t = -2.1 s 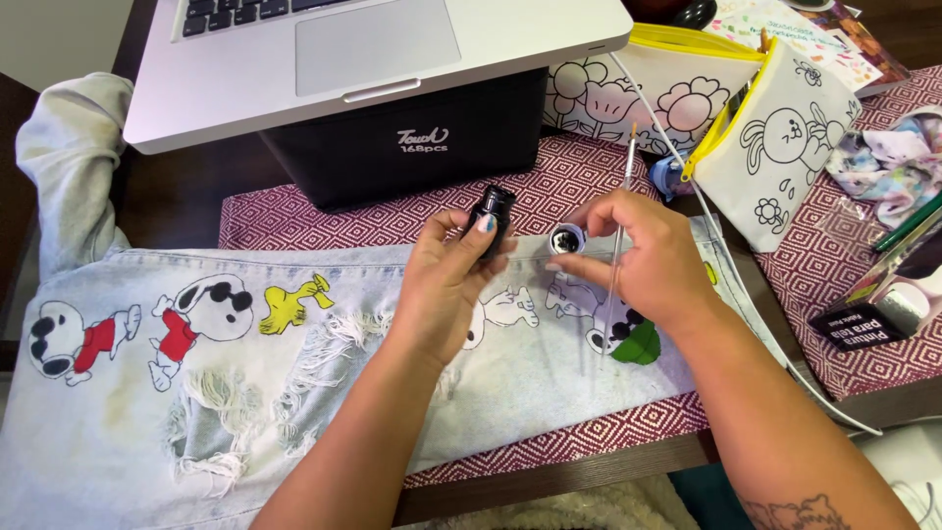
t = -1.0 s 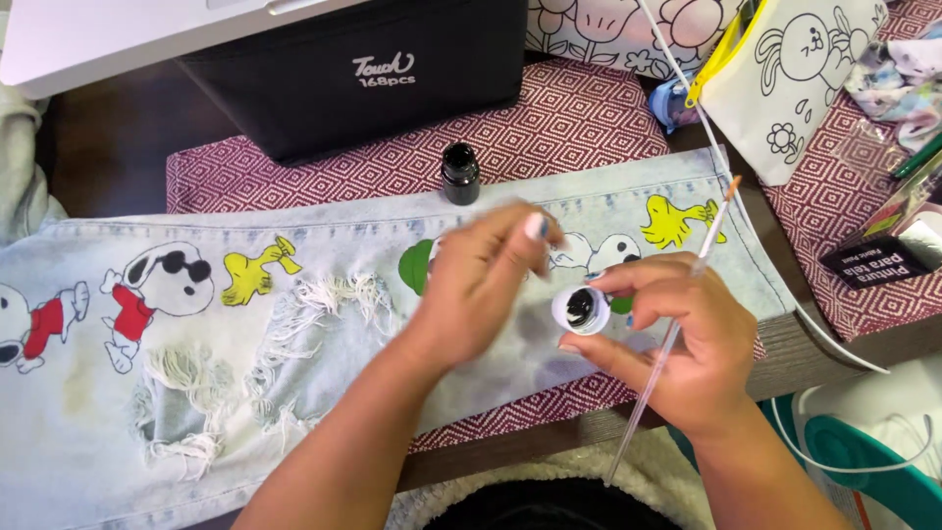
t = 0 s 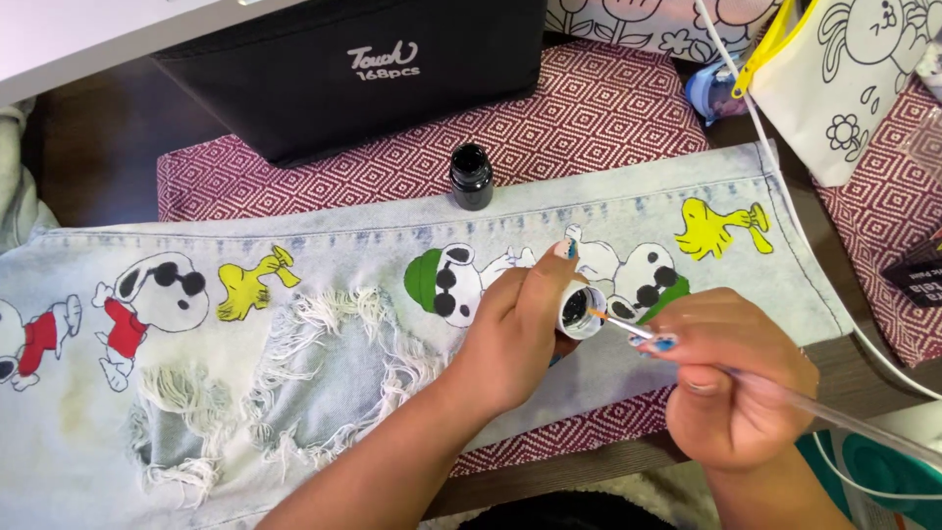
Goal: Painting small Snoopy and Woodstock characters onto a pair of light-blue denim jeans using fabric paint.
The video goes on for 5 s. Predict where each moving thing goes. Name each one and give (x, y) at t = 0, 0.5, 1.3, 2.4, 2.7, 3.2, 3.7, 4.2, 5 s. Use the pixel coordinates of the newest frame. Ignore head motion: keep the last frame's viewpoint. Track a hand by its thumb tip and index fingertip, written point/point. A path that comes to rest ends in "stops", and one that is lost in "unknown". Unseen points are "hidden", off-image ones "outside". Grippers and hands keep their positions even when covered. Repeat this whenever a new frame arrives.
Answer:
white paint bottle cap: (580, 309) (581, 315) (579, 316) (571, 314) (569, 313) (574, 315) (575, 319) (576, 316) (558, 330)
clear-handled paintbrush: (765, 386) (755, 405) (768, 411) (772, 415) (808, 331) (814, 342) (793, 418) (794, 431) outside
left hand: (560, 251)/(586, 316) (565, 256)/(569, 336) (565, 257)/(571, 335) (557, 256)/(559, 334) (553, 257)/(566, 330) (555, 261)/(576, 327) (560, 263)/(573, 328) (555, 263)/(580, 313) (540, 274)/(565, 338)
right hand: (698, 370)/(688, 341) (642, 361)/(649, 340) (632, 353)/(639, 337) (635, 352)/(637, 336) (742, 343)/(710, 327) (757, 338)/(714, 338) (650, 365)/(642, 339) (644, 370)/(639, 347) (848, 382)/(796, 348)

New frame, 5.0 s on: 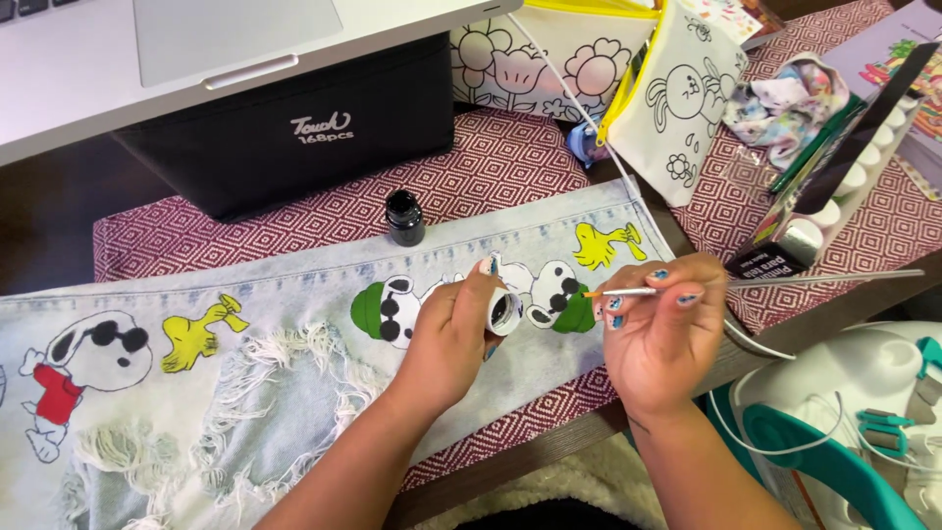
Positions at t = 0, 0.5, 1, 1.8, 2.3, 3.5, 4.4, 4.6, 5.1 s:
white paint bottle cap: (503, 312) (506, 305) (545, 303) (624, 327) (619, 324) stops
clear-handled paintbrush: (754, 283) (733, 299) (755, 224) (727, 181) (705, 209) stops
left hand: (485, 267)/(509, 320) (484, 277)/(511, 305) (535, 309)/(553, 274) (618, 361)/(636, 308) (617, 354)/(630, 306) stops
right hand: (688, 298)/(661, 290) (683, 287)/(646, 281) (647, 226)/(640, 213) (618, 241)/(620, 231) (601, 250)/(607, 240) stops

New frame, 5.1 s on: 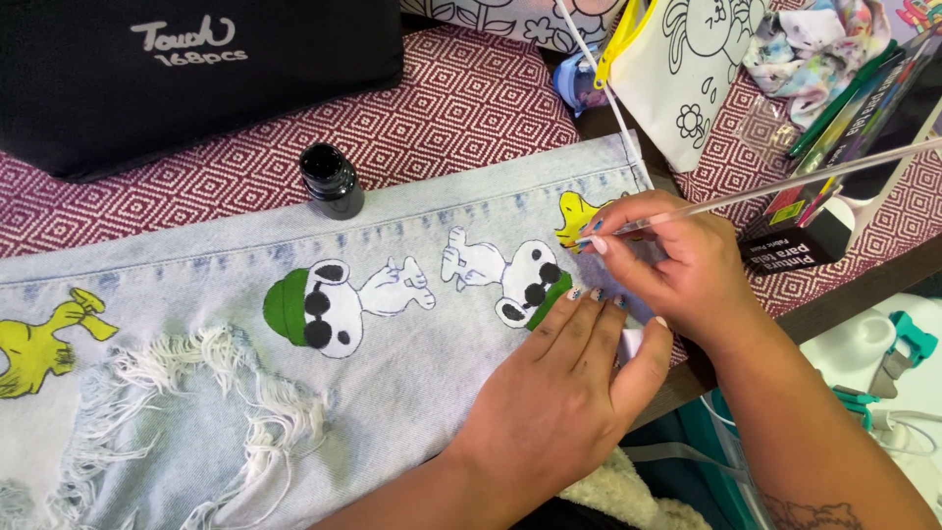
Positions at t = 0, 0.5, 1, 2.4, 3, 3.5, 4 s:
clear-handled paintbrush: (758, 191) (758, 192) (762, 187) (776, 195) (775, 198) (780, 196) (782, 193)

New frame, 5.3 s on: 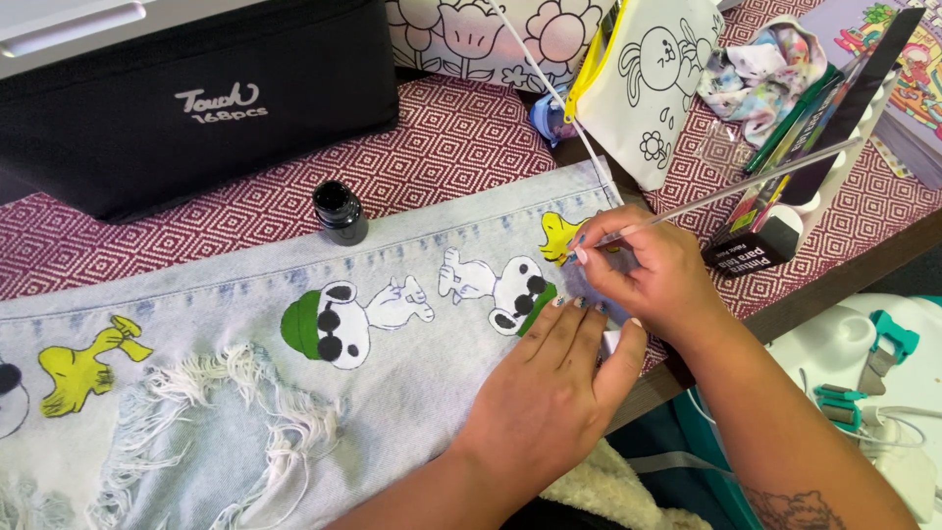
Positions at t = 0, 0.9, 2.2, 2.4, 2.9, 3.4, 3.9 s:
white paint bottle cap: (611, 342) (612, 343) (506, 301) (509, 313) (523, 321) (525, 318) (614, 383)
clear-handled paintbrush: (709, 200) (707, 209) (827, 294) (829, 400) (795, 499) (785, 466) (688, 166)
left hand: (607, 381)/(624, 318) (611, 380)/(626, 320) (495, 308)/(510, 278) (483, 300)/(513, 291) (498, 306)/(530, 301) (496, 302)/(532, 298) (624, 390)/(612, 358)
right hand: (582, 254)/(590, 242) (577, 257)/(584, 239) (666, 285)/(676, 269) (677, 362)/(697, 347) (579, 378)/(612, 373) (581, 360)/(606, 353) (574, 232)/(578, 217)

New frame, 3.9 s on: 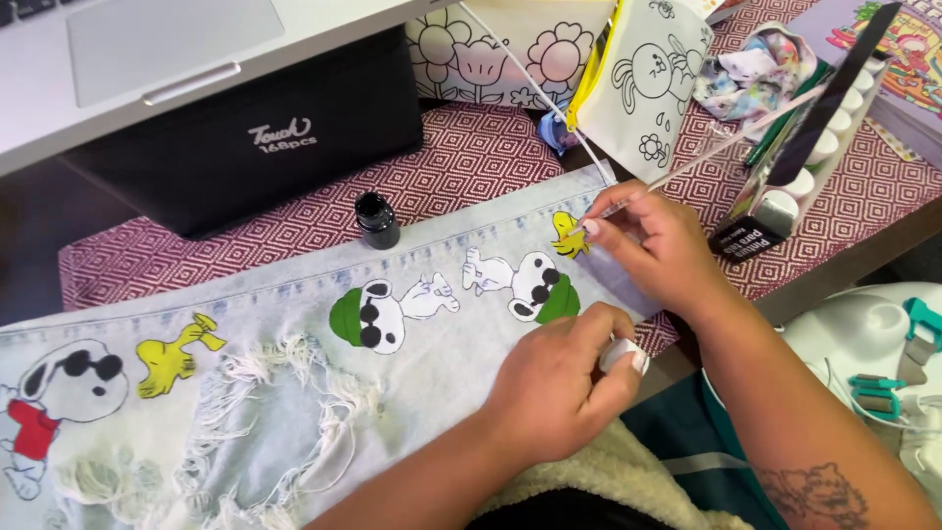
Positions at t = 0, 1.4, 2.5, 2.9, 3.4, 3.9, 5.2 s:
white paint bottle cap: (626, 358) (600, 348) (600, 345) (600, 344) (601, 344) (601, 345) (604, 353)
clear-handled paintbrush: (692, 163) (679, 174) (676, 182) (675, 176) (674, 186) (679, 177) (818, 238)
left hand: (634, 363)/(624, 336) (612, 355)/(600, 327) (608, 350)/(599, 324) (608, 350)/(598, 325) (610, 351)/(600, 325) (610, 351)/(600, 325) (599, 352)/(608, 336)
right hand: (590, 229)/(594, 216) (571, 232)/(577, 219) (568, 236)/(576, 225) (571, 233)/(579, 222) (568, 234)/(576, 222) (574, 232)/(581, 221) (678, 212)/(704, 203)

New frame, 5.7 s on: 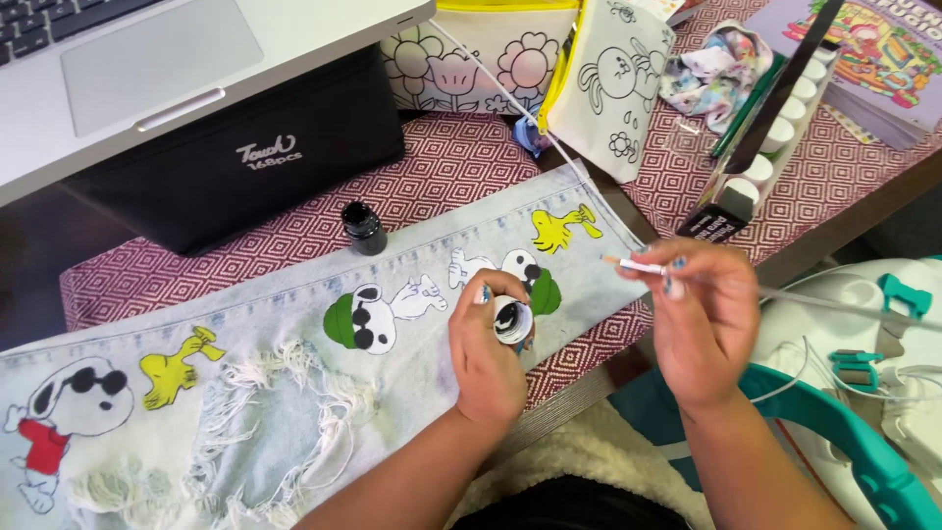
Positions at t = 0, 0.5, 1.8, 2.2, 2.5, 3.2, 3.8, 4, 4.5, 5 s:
white paint bottle cap: (511, 319) (523, 313) (587, 321) stops
clear-handled paintbrush: (780, 294) (714, 402) (662, 147) (658, 146) (658, 152) (653, 151) (651, 151) (654, 156) (648, 152) (659, 157)
left hand: (483, 298)/(519, 305) (499, 296)/(531, 298) (600, 348)/(579, 301) stops
right hand: (677, 286)/(689, 273) (567, 331)/(578, 323) (570, 213)/(577, 202) (569, 213)/(576, 202) (566, 214)/(573, 203) (565, 215)/(573, 206) (566, 215)/(574, 205) (565, 214)/(573, 205) (566, 215)/(573, 206) (570, 210)/(577, 199)

